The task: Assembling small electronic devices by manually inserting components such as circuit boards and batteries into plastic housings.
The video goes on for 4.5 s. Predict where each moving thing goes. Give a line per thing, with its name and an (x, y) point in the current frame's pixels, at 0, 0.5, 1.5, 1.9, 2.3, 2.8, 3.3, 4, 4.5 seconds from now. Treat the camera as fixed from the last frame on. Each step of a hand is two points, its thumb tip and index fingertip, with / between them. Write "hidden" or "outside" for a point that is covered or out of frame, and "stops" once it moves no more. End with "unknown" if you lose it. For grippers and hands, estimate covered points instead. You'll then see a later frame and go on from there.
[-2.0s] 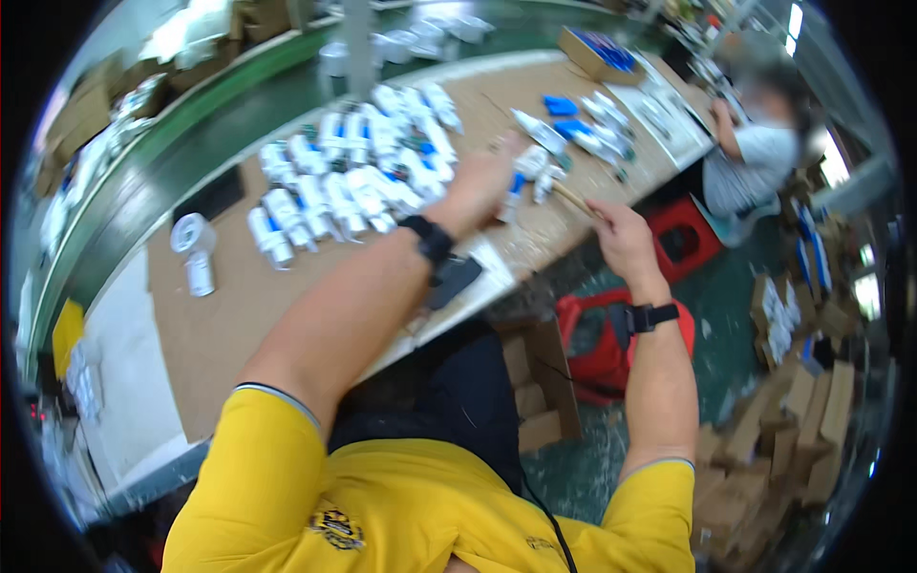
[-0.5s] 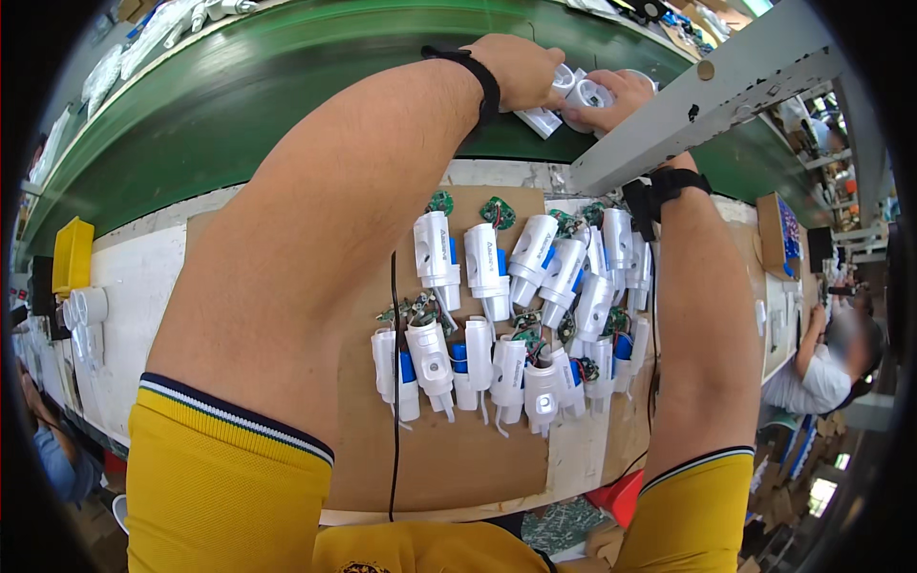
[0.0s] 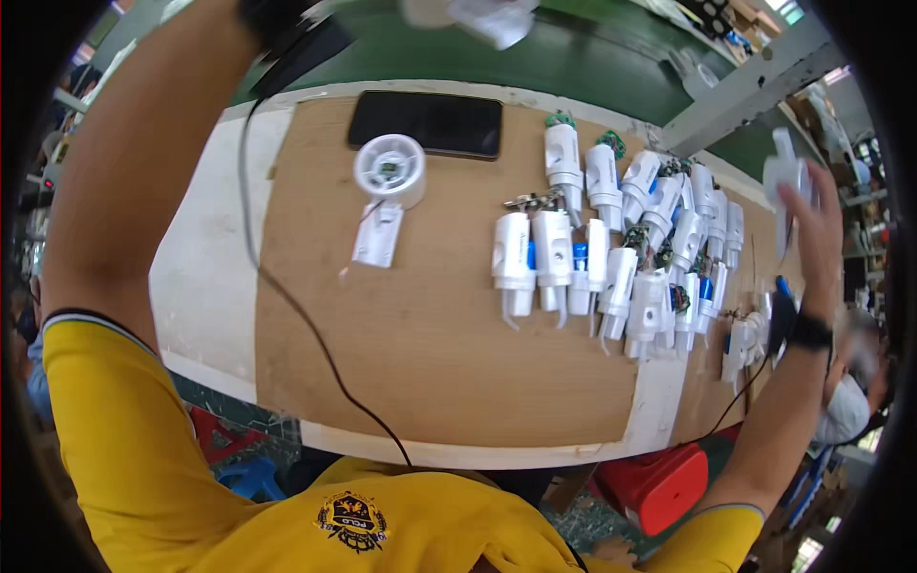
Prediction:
white fan head housing: (466, 11) (306, 283) (404, 246) stops
white fan head housing: hidden (269, 257) (477, 245) stops
pair of white fan head housings: (785, 186) (530, 399) (648, 410) stops
white fan head housing: hidden hidden (693, 85) (666, 75) (623, 60) (519, 71) (365, 351) (320, 414) (320, 414)
white fan head housing: hidden hidden hidden hidden hidden (765, 258) (759, 310) (759, 310) hidden
white handle with battery and circuit board: (513, 261) (513, 261) (513, 261) (513, 261) (513, 261) (513, 261) (513, 261) (515, 391) (286, 477)
left hand: outside (288, 331)/(306, 259) (626, 77)/(645, 49) (661, 72)/(668, 64) (607, 52)/(636, 39) (501, 46)/outside (387, 371)/(366, 299) (300, 437)/(310, 401) (273, 424)/(300, 379)
right hand: (788, 186)/(798, 160) (514, 423)/(525, 381) (747, 209)/(767, 166) (702, 119)/(692, 105) (750, 122)/(757, 113) (771, 234)/(795, 235) (547, 367)/(576, 340) (535, 406)/(535, 386) (348, 480)/(336, 493)

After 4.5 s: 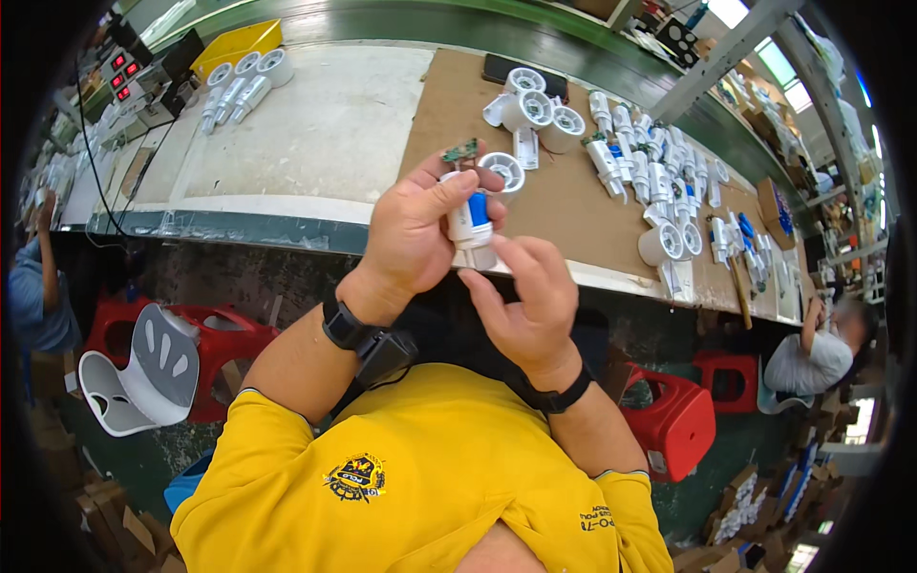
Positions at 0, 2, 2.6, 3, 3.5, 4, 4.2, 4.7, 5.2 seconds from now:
white fan head housing: (500, 175) (475, 203) (442, 186) (444, 186) (442, 189) (443, 193) (445, 194) (474, 207) (476, 209)
white handle with battery and circuit board: (468, 218) (398, 183) (384, 201) (393, 207) (395, 207) (397, 208) (403, 206) stops
left hand: (464, 172)/(486, 150) (432, 170)/(432, 148) (420, 149)/(425, 161) (436, 154)/(432, 164) (438, 154)/(437, 166) (444, 155)/(440, 169) (451, 155)/(443, 168) (453, 157)/(444, 170) (459, 149)/(451, 162)
right hand: (498, 260)/(512, 236) (460, 167)/(459, 166) (452, 166)/(451, 167) (451, 168)/(453, 171) (451, 168)/(452, 171) (453, 169)/(456, 172) (456, 167)/(457, 171) stops

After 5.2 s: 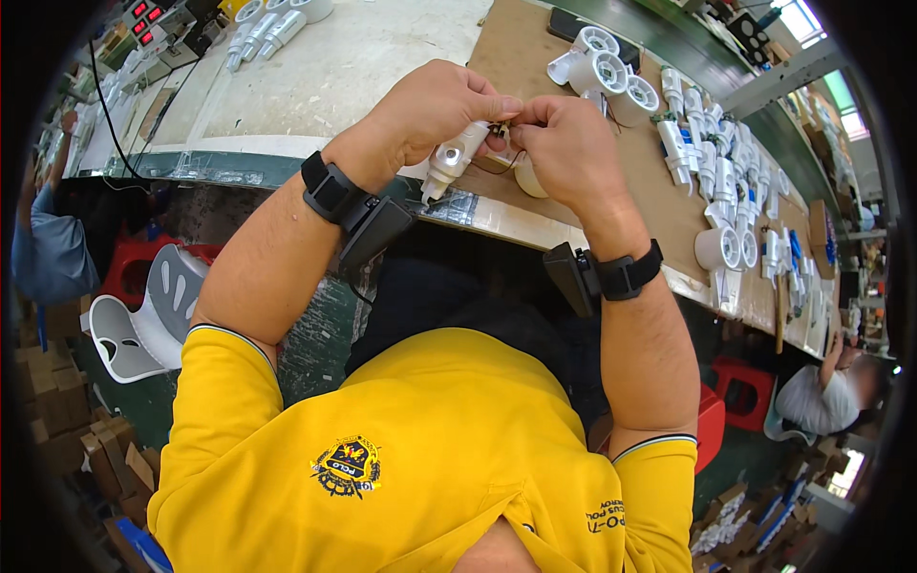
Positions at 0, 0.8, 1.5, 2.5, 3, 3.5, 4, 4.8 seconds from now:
white fan head housing: (530, 173) (545, 141) (517, 156) (520, 166) (519, 168) (518, 156) (454, 33) outside
white handle with battery and circuit board: (454, 156) (445, 153) (446, 158) (446, 161) (447, 162) (452, 166) (415, 23) (434, 44)
white handle with battery and circuit board: (673, 152) (673, 152) (673, 152) (673, 152) (673, 152) (673, 152) (673, 152) (616, 201)
left hand: (520, 103)/(508, 117) (504, 101)/(495, 111) (502, 104)/(499, 118) (510, 111)/(509, 131) (512, 114)/(512, 135) (513, 113)/(512, 133) outside (538, 141)/(536, 147)
right hand: (521, 124)/(514, 132) (477, 175)/(475, 164) (526, 134)/(521, 129) (524, 133)/(521, 130) (523, 135)/(521, 133) (520, 141)/(522, 126) (604, 191)/(629, 166) (625, 209)/(608, 203)

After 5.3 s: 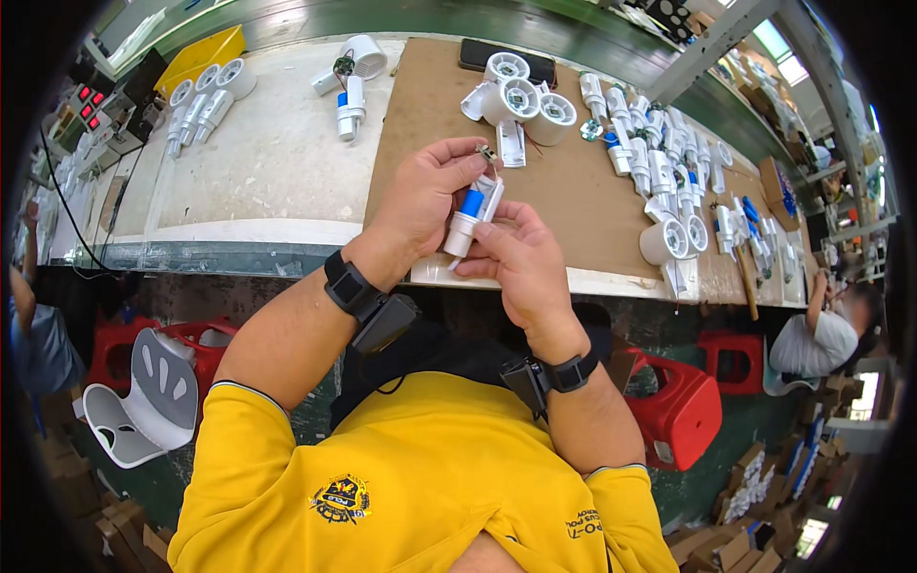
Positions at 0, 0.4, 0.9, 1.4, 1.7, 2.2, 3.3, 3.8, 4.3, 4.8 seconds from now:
white fan head housing: (514, 103) (514, 103) (514, 103) (514, 103) (512, 125) (521, 137) (521, 137) (509, 155) (519, 192) (509, 200)
white handle with battery and circuit board: (473, 213) (445, 205) (442, 208) (444, 214) (442, 212) (444, 217) (449, 221) (428, 223) (418, 234) (415, 264)
left hand: (477, 156)/(489, 148) (455, 147)/(469, 133) (455, 148)/(467, 140) (466, 164)/(474, 149) (469, 162)/(476, 154) (472, 162)/(479, 158) (478, 163)/(479, 160) (466, 172)/(463, 159) (448, 190)/(440, 160) (438, 218)/(435, 185)
right hand: (480, 219)/(477, 208) (489, 185)/(490, 175) (522, 172)/(519, 157) (535, 157)/(540, 162) (507, 158)/(503, 156) (498, 166)/(505, 163) (487, 178)/(516, 164) (502, 142)/(503, 133) (489, 164)/(493, 160) (471, 178)/(471, 170)

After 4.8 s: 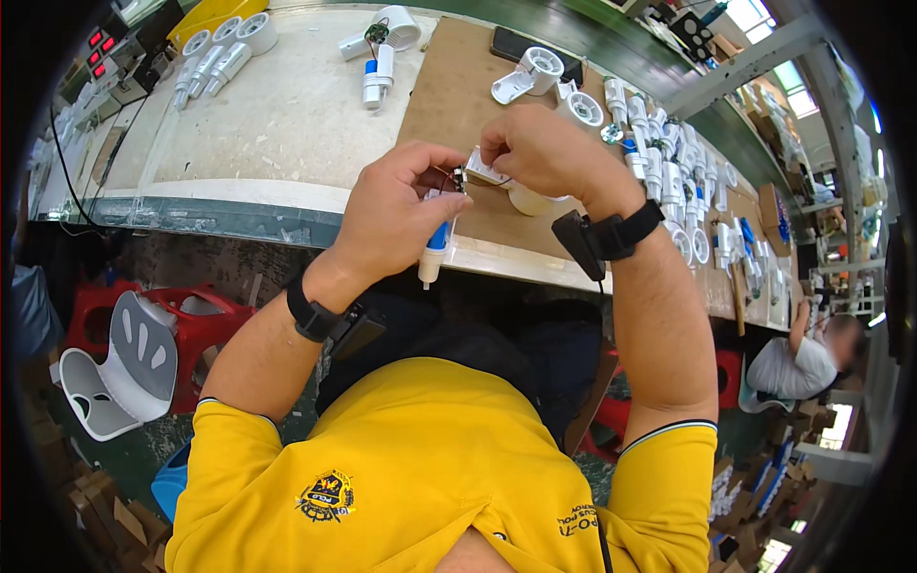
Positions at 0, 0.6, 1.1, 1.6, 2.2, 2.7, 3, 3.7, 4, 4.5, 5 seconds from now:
white fan head housing: (530, 191) (528, 183) (527, 185) (527, 189) (526, 190) (521, 191) (520, 194) (514, 198) (516, 200) (460, 137) (446, 71)
white handle with battery and circuit board: (434, 244) (442, 199) (442, 203) (443, 204) (444, 206) (451, 209) (456, 213) (456, 216) (456, 216) (414, 153) (411, 111)
white handle with battery and circuit board: (635, 157) (635, 157) (635, 157) (635, 157) (635, 157) (635, 157) (635, 157) (635, 157) (635, 157) (635, 157) (622, 173)
left hand: (463, 199)/(463, 165) (475, 163)/(477, 135) (476, 166)/(478, 137) (477, 170)/(482, 142) (480, 171)/(481, 142) (487, 168)/(489, 141) (488, 171)/(488, 145) (487, 174)/(487, 147) (486, 175)/(487, 150) (438, 107)/(438, 85) (521, 90)/(543, 62)
right hand: (497, 163)/(496, 156) (509, 135)/(503, 129) (498, 151)/(492, 146) (494, 152)/(495, 159) (496, 152)/(497, 161) (494, 147)/(491, 155) (495, 145)/(493, 155) (495, 151)/(491, 158) (496, 154)/(492, 162) (556, 119)/(567, 117) (608, 136)/(631, 129)

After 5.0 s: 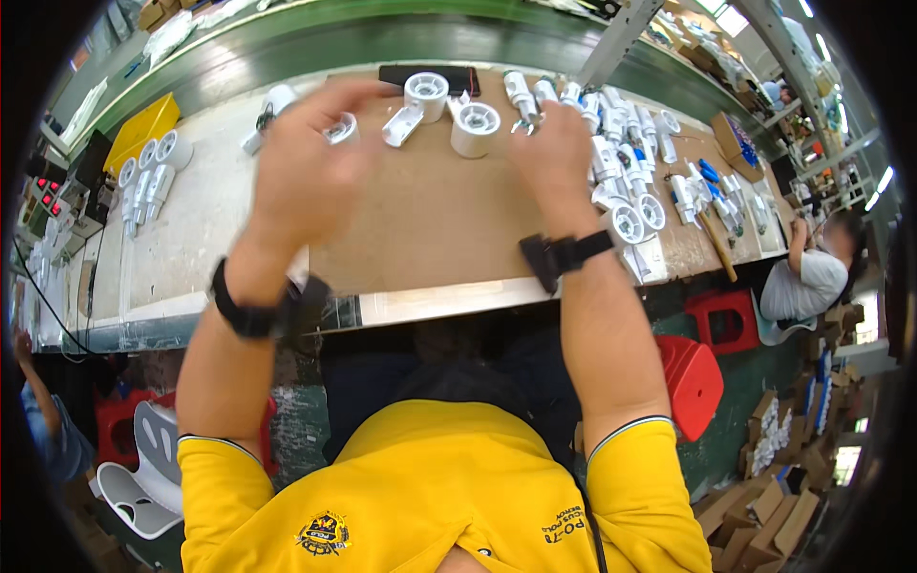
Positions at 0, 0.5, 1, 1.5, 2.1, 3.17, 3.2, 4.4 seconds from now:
white fan head housing: (424, 96) (424, 96) (424, 96) (424, 96) (416, 94) (398, 149) (398, 149) (406, 158)
white handle with battery and circuit board: (312, 184) (300, 147) stops
white handle with battery and circuit board: (538, 167) (527, 189) (431, 243) (404, 250) (380, 236) (371, 223) stops
left hand: (372, 139)/(384, 101) (474, 372)/(503, 333) (419, 226)/(415, 186) (406, 222)/(412, 190) (387, 193)/(392, 169) (380, 187)/(373, 153) (382, 188)/(373, 154) (390, 199)/(382, 165)
right hand: (517, 131)/(540, 113) (521, 182)/(544, 171) (433, 233)/(451, 205) (444, 208)/(444, 201) (401, 100)/(398, 88) (398, 161)/(402, 160) (398, 162)/(403, 161) (433, 136)/(433, 129)

